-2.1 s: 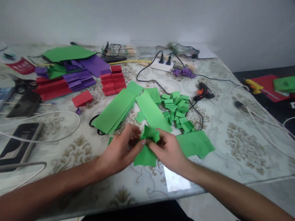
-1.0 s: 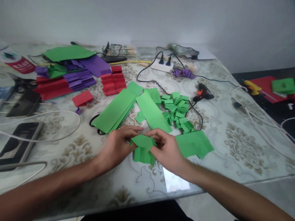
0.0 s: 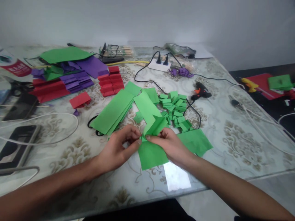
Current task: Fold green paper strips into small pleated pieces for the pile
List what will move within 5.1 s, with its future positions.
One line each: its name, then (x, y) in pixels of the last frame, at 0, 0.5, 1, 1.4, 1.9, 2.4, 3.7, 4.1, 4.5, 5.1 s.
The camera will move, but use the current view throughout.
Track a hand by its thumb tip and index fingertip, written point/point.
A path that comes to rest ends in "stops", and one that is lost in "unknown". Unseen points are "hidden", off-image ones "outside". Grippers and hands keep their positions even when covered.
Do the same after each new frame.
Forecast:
creased green paper strip: (152, 145) (151, 146) (147, 142) (149, 142) (148, 141) (148, 142) (144, 141) (144, 148) (142, 150) (141, 149)
left hand: (140, 139)/(140, 138) (141, 140)/(139, 142) (142, 139)/(138, 141) (142, 138)/(142, 138) (142, 139)/(141, 138) (142, 138)/(140, 138) (137, 138)/(136, 137) (136, 142)/(141, 136) (134, 139)/(138, 135) (134, 140)/(130, 143)
right hand: (144, 138)/(147, 136) (143, 138)/(144, 139) (146, 142)/(146, 139) (147, 139)/(147, 142) (147, 139)/(146, 141) (148, 141)/(146, 143) (145, 146)/(147, 126) (147, 143)/(145, 125) (143, 138)/(143, 137) (140, 139)/(144, 137)

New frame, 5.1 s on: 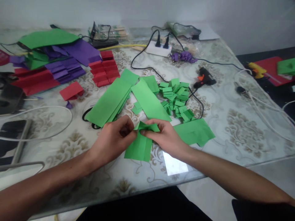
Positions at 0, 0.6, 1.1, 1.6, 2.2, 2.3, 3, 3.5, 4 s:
creased green paper strip: (141, 141) (141, 142) (142, 143) (143, 144) (146, 145) (148, 144) (145, 141) (148, 141) (152, 143)
left hand: (133, 132)/(129, 135) (134, 133)/(132, 132) (134, 133)/(133, 130) (133, 133)/(134, 130) (134, 135)/(136, 132) (136, 135)/(137, 132) (139, 135)/(137, 139) (137, 135)/(137, 135) (139, 129)/(141, 128)
right hand: (139, 131)/(142, 129) (137, 134)/(141, 130) (139, 134)/(143, 131) (140, 132)/(140, 128) (142, 132)/(140, 127) (142, 132)/(140, 129) (145, 132)/(143, 127) (141, 132)/(140, 127) (141, 138)/(142, 132)

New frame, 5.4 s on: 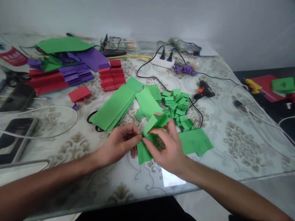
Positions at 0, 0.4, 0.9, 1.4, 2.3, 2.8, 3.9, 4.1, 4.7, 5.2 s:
creased green paper strip: (148, 139) (149, 137) (148, 138) (146, 136) (148, 145) (146, 147) (144, 149) (145, 149) (148, 143) (149, 143)
left hand: (144, 137)/(139, 140) (144, 138)/(142, 140) (143, 137)/(141, 142) (142, 133)/(139, 139) (142, 140)/(142, 138) (138, 138)/(142, 134) (137, 138)/(143, 134) (137, 139)/(142, 134) (142, 139)/(144, 131) (140, 141)/(147, 134)
right hand: (146, 139)/(148, 135) (148, 136)/(148, 138) (147, 137)/(148, 140) (152, 138)/(150, 135) (145, 136)/(148, 140) (142, 135)/(145, 140) (145, 141)/(149, 145) (144, 140)/(146, 145) (144, 139)/(147, 142) (145, 138)/(149, 144)

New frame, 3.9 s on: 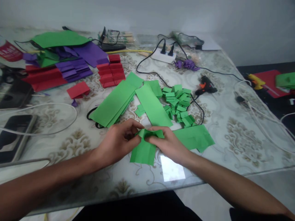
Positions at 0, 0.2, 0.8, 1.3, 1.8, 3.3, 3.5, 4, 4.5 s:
creased green paper strip: (145, 145) (145, 146) (149, 139) (150, 140) (150, 139) (150, 141) (150, 142) (150, 143) (151, 147)
left hand: (138, 135)/(143, 130) (138, 135)/(143, 130) (142, 136)/(144, 127) (140, 138)/(147, 130) (139, 138)/(150, 136) (139, 138)/(145, 138) (138, 139)/(146, 139) (135, 140)/(143, 139) (137, 142)/(144, 141)
right hand: (145, 137)/(149, 141) (144, 137)/(146, 141) (144, 136)/(148, 138) (146, 135)/(150, 141) (146, 134)/(150, 141) (145, 134)/(149, 141) (145, 135)/(149, 141) (147, 134)/(147, 140) (145, 135)/(142, 138)

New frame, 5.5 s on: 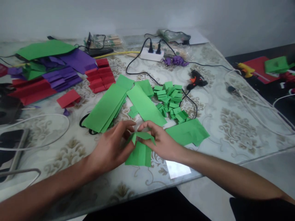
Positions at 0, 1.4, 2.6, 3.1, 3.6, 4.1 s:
creased green paper strip: (140, 149) (146, 149) (135, 156) (137, 150) (139, 149) (138, 151)
left hand: (132, 139)/(137, 127) (131, 141)/(136, 137) (130, 141)/(134, 138) (126, 139)/(132, 131) (136, 141)/(135, 137) (137, 142)/(135, 139)
right hand: (138, 139)/(138, 131) (145, 140)/(143, 128) (135, 139)/(134, 145) (138, 134)/(138, 138) (139, 137)/(138, 137) (140, 137)/(138, 138)

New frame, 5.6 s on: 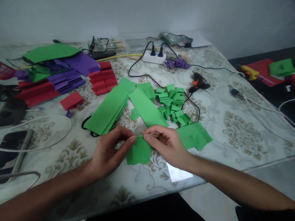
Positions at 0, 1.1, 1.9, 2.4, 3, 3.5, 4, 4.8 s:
creased green paper strip: (139, 150) (141, 151) (144, 151) (143, 148) (144, 150) (144, 147) (145, 146) (143, 150)
left hand: (133, 138)/(133, 141) (136, 141)/(137, 143) (138, 143)/(137, 144) (137, 139)/(136, 142) stops

